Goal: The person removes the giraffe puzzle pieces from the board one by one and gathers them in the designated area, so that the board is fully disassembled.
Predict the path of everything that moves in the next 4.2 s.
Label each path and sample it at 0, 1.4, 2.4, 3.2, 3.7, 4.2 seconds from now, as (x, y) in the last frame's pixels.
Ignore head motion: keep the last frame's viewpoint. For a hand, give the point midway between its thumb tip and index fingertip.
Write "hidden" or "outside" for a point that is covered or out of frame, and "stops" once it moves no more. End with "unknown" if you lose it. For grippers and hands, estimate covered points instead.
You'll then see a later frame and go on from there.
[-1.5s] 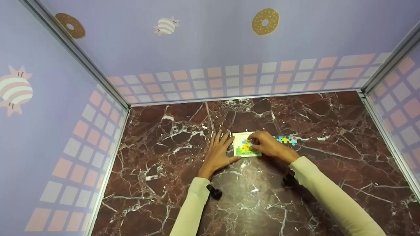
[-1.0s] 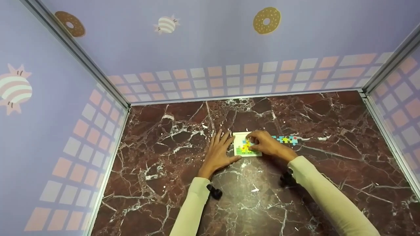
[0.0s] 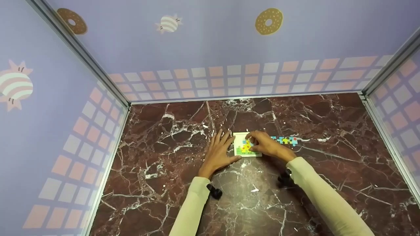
yellow and blue puzzle piece: (247, 143) (260, 139) (285, 148) (285, 151) (285, 151) hidden
right hand: (244, 141) (260, 133) (285, 140) (284, 142) (284, 141) (275, 141)

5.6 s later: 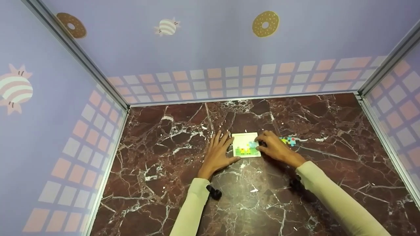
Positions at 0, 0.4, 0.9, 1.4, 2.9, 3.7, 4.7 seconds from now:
light blue puzzle piece: (253, 144) (252, 144) (253, 144) (253, 143) (291, 147) stops
right hand: (253, 142) (252, 142) (253, 141) (255, 139) (291, 142) stops

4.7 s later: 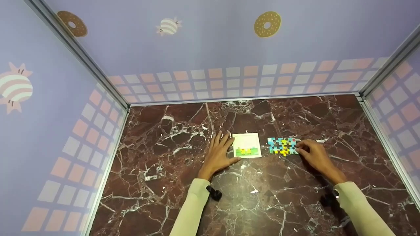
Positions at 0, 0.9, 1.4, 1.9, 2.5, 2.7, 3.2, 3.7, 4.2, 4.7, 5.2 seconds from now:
right hand: (293, 145) (273, 145) (260, 147) (249, 147) (240, 150) stops

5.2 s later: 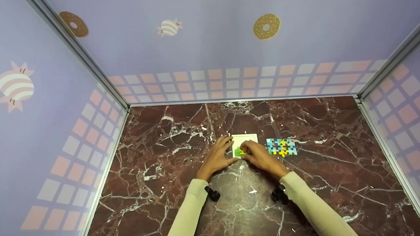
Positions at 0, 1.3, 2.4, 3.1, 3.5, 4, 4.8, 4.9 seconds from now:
green corner puzzle piece with yellow tab: (238, 152) (260, 153) (273, 160) stops
right hand: (239, 150) (261, 150) (272, 156) (273, 156) (273, 156) (269, 154) (249, 151) (248, 151)

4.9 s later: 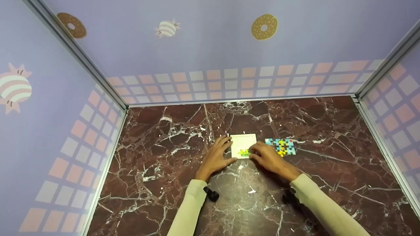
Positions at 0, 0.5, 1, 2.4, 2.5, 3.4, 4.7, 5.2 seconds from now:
yellow and green puzzle piece: (244, 153) (244, 153) (244, 153) (262, 147) (265, 147) (281, 156) (281, 159) (281, 160)
right hand: (247, 151) (243, 151) (244, 151) (263, 144) (267, 144) (283, 152) stops

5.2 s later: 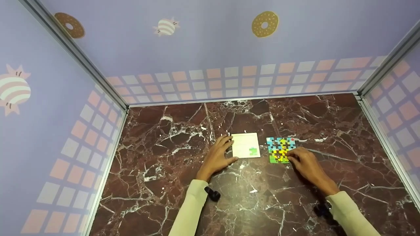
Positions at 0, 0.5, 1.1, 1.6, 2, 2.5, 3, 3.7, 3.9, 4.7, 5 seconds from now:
green corner puzzle piece: (253, 151) (253, 151) (253, 151) (253, 151) (253, 151) (253, 151) (253, 151) (263, 149) (269, 149) (292, 155) (294, 156)
right hand: (284, 153) (279, 151) (266, 149) (256, 148) (251, 148) (249, 149) (250, 149) (262, 144) (270, 142) (291, 148) (293, 150)

